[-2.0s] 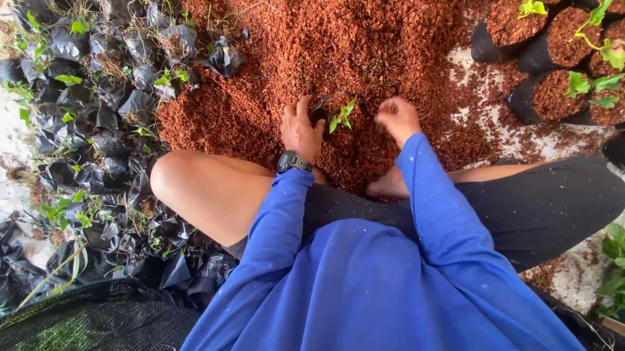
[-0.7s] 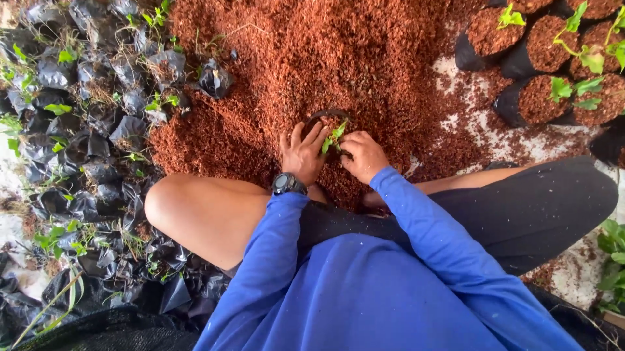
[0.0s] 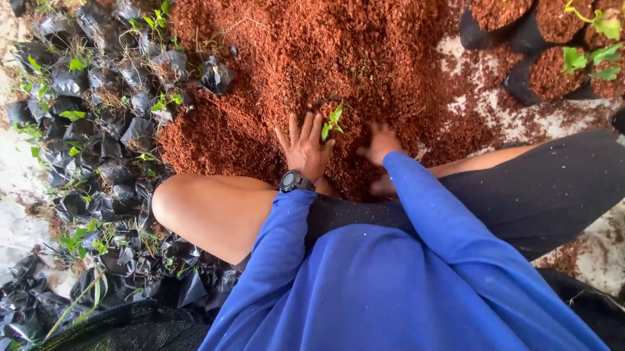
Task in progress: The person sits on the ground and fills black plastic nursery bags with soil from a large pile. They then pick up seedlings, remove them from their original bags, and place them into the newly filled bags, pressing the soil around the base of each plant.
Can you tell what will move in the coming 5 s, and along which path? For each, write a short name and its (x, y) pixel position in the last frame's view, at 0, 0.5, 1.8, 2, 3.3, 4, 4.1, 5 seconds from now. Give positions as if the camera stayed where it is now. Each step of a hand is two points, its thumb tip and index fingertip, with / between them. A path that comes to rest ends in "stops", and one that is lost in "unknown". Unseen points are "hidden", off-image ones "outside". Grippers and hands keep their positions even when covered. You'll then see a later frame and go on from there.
black nursery bag with soil and a small seedling: (328, 122) (328, 122) (328, 122) (328, 122) (327, 137) (344, 133) (341, 133) (337, 124)
left hand: (334, 138)/(320, 114) (336, 154)/(336, 129) (311, 136)/(297, 106) (324, 138)/(292, 117) (304, 136)/(309, 119) (334, 142)/(322, 148) (330, 144)/(326, 153) (330, 145)/(308, 129)
right hand: (357, 152)/(369, 126) (362, 128)/(364, 112) (340, 164)/(328, 143) (355, 150)/(347, 143) (334, 123)/(321, 125) (352, 157)/(344, 147) (344, 160)/(333, 145) (347, 150)/(350, 151)

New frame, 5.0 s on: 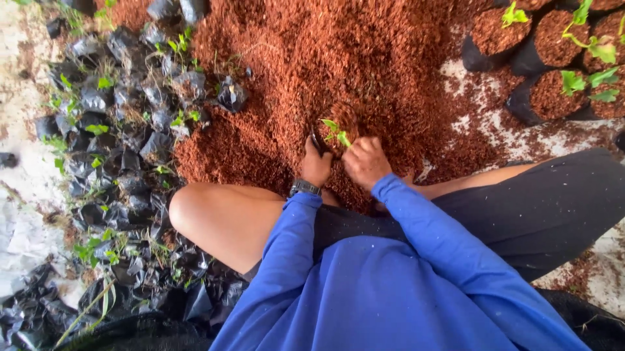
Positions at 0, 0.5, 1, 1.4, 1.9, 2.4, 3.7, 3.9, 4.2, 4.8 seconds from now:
black nursery bag with soil and a small seedling: (336, 133) (335, 128) (333, 135) (334, 133) (329, 139) (334, 138) (326, 142) stops
left hand: (330, 153)/(309, 140) (319, 152)/(308, 132) (322, 154)/(307, 138) (319, 153)/(308, 139) (330, 160)/(305, 145) (334, 162)/(311, 151) (321, 157)/(319, 144) (324, 160)/(325, 136) (322, 169)/(325, 142) (315, 165)/(318, 135)
right hand: (346, 157)/(349, 158) (343, 161)/(339, 154) (341, 158)/(343, 158) (346, 161)/(342, 156) (346, 155)/(347, 149) (346, 166)/(346, 163) (345, 140)/(335, 126) (353, 157)/(360, 130) (361, 152)/(366, 139) (343, 139)/(324, 130)

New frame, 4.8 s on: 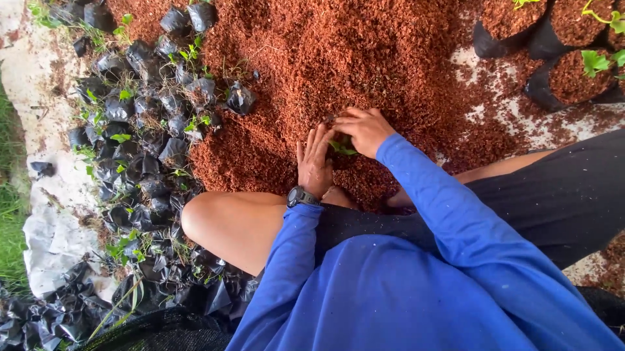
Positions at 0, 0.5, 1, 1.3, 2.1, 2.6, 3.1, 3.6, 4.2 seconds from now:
left hand: (328, 162)/(330, 132) (328, 154)/(310, 122) (335, 156)/(309, 125) (326, 162)/(306, 139) (333, 155)/(331, 132) (334, 150)/(331, 129) (326, 153)/(310, 125) (322, 163)/(309, 135) (325, 163)/(331, 125)
right hand: (355, 135)/(336, 126) (376, 157)/(379, 134) (371, 175)/(370, 164) (359, 159)/(356, 141) (362, 136)/(363, 121) (348, 151)/(340, 129) (354, 147)/(346, 121) (380, 162)/(379, 148) (367, 152)/(344, 129)

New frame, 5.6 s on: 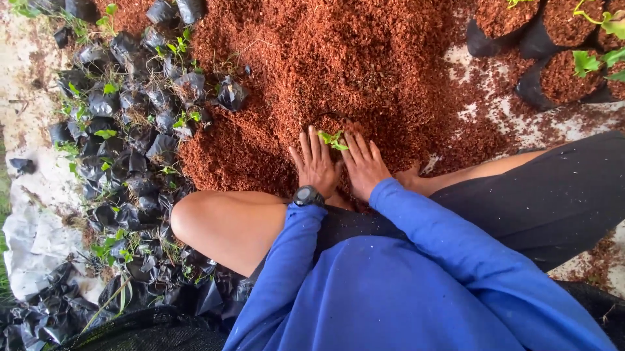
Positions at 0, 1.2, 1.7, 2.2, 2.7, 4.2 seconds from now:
black nursery bag with soil and a small seedling: (334, 142) (375, 96) (502, 60) (509, 59) stops
left hand: (337, 162)/(321, 134) (356, 132)/(333, 95) (359, 127)/(348, 92) (348, 133)/(337, 101) (187, 167)/(185, 162) (222, 261)/(222, 260)
right hand: (357, 170)/(340, 144) (395, 98)/(394, 78) (501, 83)/(531, 75) (478, 69)/(482, 75) (355, 164)/(365, 131) (367, 142)/(363, 110)

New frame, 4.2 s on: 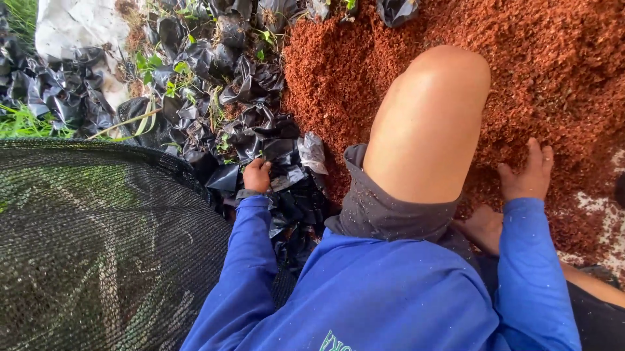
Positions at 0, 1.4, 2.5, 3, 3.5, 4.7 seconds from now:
black plastic nursery bag without a plant: (230, 178) (265, 119) (487, 129) (528, 128) (525, 142) (466, 147)
left hand: (267, 164)/(265, 163) (237, 154)/(245, 152) (443, 172)/(452, 183) (493, 117)/(517, 96) (500, 128)/(538, 113) (468, 137)/(469, 110)
right hand: (504, 169)/(534, 140) (287, 150)/(305, 146) (526, 151)/(511, 120) (557, 149)/(561, 149) (501, 151)/(499, 149) (452, 137)/(450, 136)

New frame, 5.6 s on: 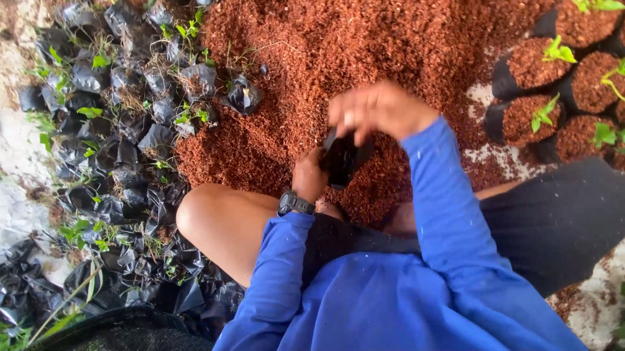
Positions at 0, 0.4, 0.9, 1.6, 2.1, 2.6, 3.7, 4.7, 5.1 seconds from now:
black plastic nursery bag without a plant: (344, 158) (341, 167) (334, 165) (359, 166) (361, 154) (362, 160) (358, 153) (356, 155) (358, 161)
left hand: (323, 166)/(322, 149) (309, 168)/(309, 150) (324, 156)/(321, 151) (333, 169)/(328, 161) (335, 168)/(325, 144) (340, 163)/(335, 141) (327, 164)/(320, 139) (354, 166)/(352, 165) (352, 185)/(353, 180)
right hand: (344, 120)/(339, 121) (335, 113)/(332, 70) (360, 131)/(374, 107) (338, 163)/(352, 157) (388, 140)/(391, 107) (384, 152)/(391, 137) (357, 168)/(356, 165) (394, 160)/(395, 162) (376, 158)/(375, 154)

